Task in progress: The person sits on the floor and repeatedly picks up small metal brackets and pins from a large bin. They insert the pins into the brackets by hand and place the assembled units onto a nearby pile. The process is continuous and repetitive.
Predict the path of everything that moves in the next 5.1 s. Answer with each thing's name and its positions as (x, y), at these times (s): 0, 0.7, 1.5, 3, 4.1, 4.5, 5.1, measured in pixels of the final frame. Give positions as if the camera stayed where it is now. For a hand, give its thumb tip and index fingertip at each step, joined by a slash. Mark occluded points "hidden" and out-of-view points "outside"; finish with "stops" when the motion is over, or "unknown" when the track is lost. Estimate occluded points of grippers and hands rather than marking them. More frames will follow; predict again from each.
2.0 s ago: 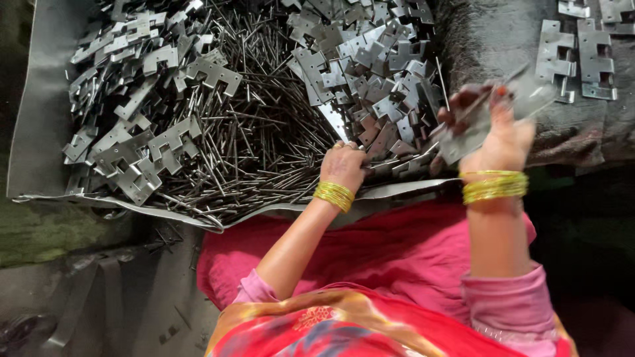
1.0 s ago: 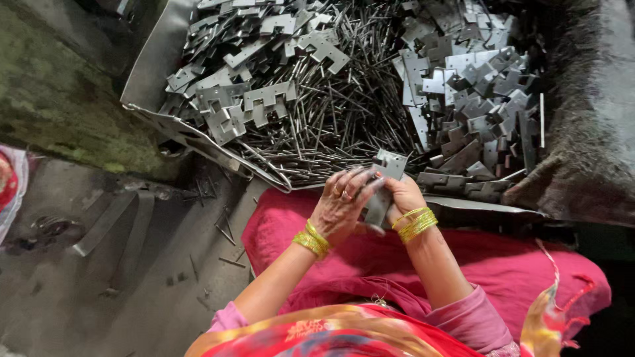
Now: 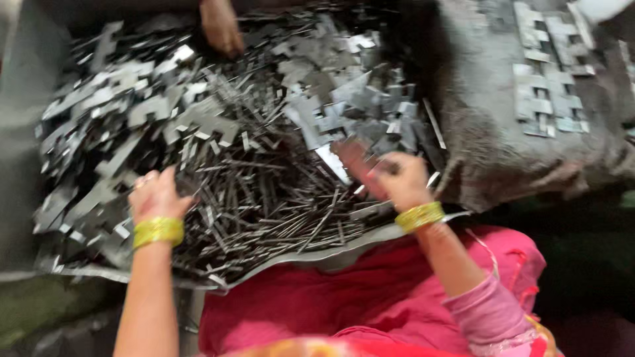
notched steel hinge leaf: (361, 169) (470, 77) (470, 77) hidden hidden hidden hidden
notched steel hinge leaf: (365, 167) (475, 78) (475, 78) hidden hidden hidden hidden
notched steel hinge leaf: (179, 184) (288, 212) (279, 192) (200, 313) (508, 92) (438, 110) (438, 110)
notched steel hinge leaf: hidden hidden hidden (199, 322) (514, 90) (444, 109) (444, 109)
thin steel pin: hidden hidden hidden (236, 263) (505, 64) (450, 55) (450, 55)
notched steel hinge leaf: hidden hidden hidden hidden (192, 184) (292, 208) (292, 181)
left hand: (192, 200)/(171, 173) (289, 211)/(274, 192) (270, 227)/(266, 218) (271, 253)/(260, 240) (184, 188)/(169, 169) (287, 219)/(274, 204) (263, 236)/(261, 229)
right hand: (370, 174)/(376, 165) (341, 186)/(327, 185) (297, 173)/(297, 174) (276, 216)/(270, 206) (498, 95)/(527, 86) (309, 182)/(297, 178) (309, 173)/(311, 175)

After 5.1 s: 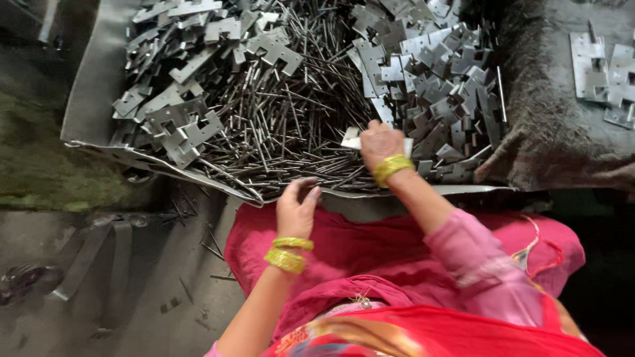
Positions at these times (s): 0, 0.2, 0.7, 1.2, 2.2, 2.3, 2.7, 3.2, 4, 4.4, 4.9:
notched steel hinge leaf: (359, 141) (445, 112) (453, 180) (351, 190) (283, 179) (298, 176) (589, 81) (617, 83) (617, 83) (617, 83) hidden
notched steel hinge leaf: hidden hidden (376, 154) (339, 158) (282, 176) (298, 172) (596, 80) (624, 83) (624, 83) (624, 83) hidden
notched steel hinge leaf: hidden hidden hidden hidden hidden hidden (218, 107) (324, 146) (386, 128) (514, 202) (359, 191)
left hand: (319, 188)/(317, 181) (376, 169)/(375, 165) (363, 148)/(361, 145) (340, 190)/(348, 179) (252, 165)/(252, 155) (237, 145)/(231, 134) (227, 131)/(219, 117) (309, 177)/(301, 163) (322, 191)/(326, 184) (411, 154)/(398, 150) (326, 178)/(324, 167)
right hand: (372, 139)/(372, 142) (452, 134)/(460, 128) (454, 163)/(450, 155) (361, 156)/(335, 161) (304, 182)/(297, 175) (312, 179)/(306, 172) (576, 100)/(609, 103) (383, 134)/(368, 130) (393, 130)/(391, 132) (513, 178)/(500, 173) (368, 163)/(349, 160)

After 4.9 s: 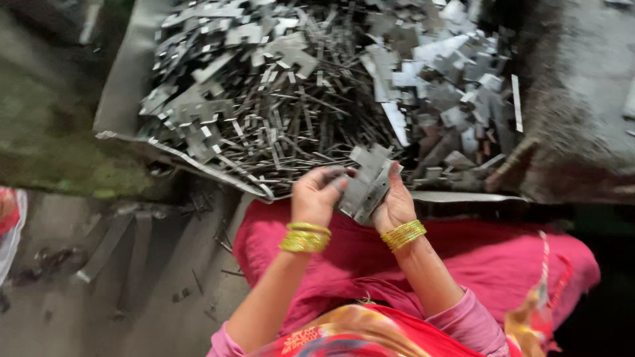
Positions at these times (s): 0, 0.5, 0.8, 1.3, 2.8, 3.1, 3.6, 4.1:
notched steel hinge leaf: (375, 192) (296, 169) (296, 171) (450, 180) hidden outside stops
notched steel hinge leaf: (363, 177) (293, 166) (296, 167) (455, 178) hidden outside stops
notched steel hinge leaf: hidden hidden hidden (218, 108) (368, 143) (570, 122) (497, 223) (412, 196)
thin steel pin: hidden hidden hidden hidden hidden hidden (486, 219) (402, 194)
notched steel hinge leaf: hidden hidden hidden hidden hidden hidden (433, 164) (384, 153)
left hand: (345, 179)/(345, 168) (282, 183)/(285, 176) (252, 145)/(246, 142) (231, 145)/(216, 137) (304, 188)/(306, 182) (407, 185)/(405, 181) (415, 166)/(406, 162) (369, 156)/(378, 145)
right hand: (388, 169)/(369, 164) (296, 155)/(300, 132) (306, 178)/(306, 169) (455, 180)/(461, 176) (383, 146)/(387, 147) (534, 139)/(541, 134) (505, 205)/(498, 196) (416, 181)/(405, 171)

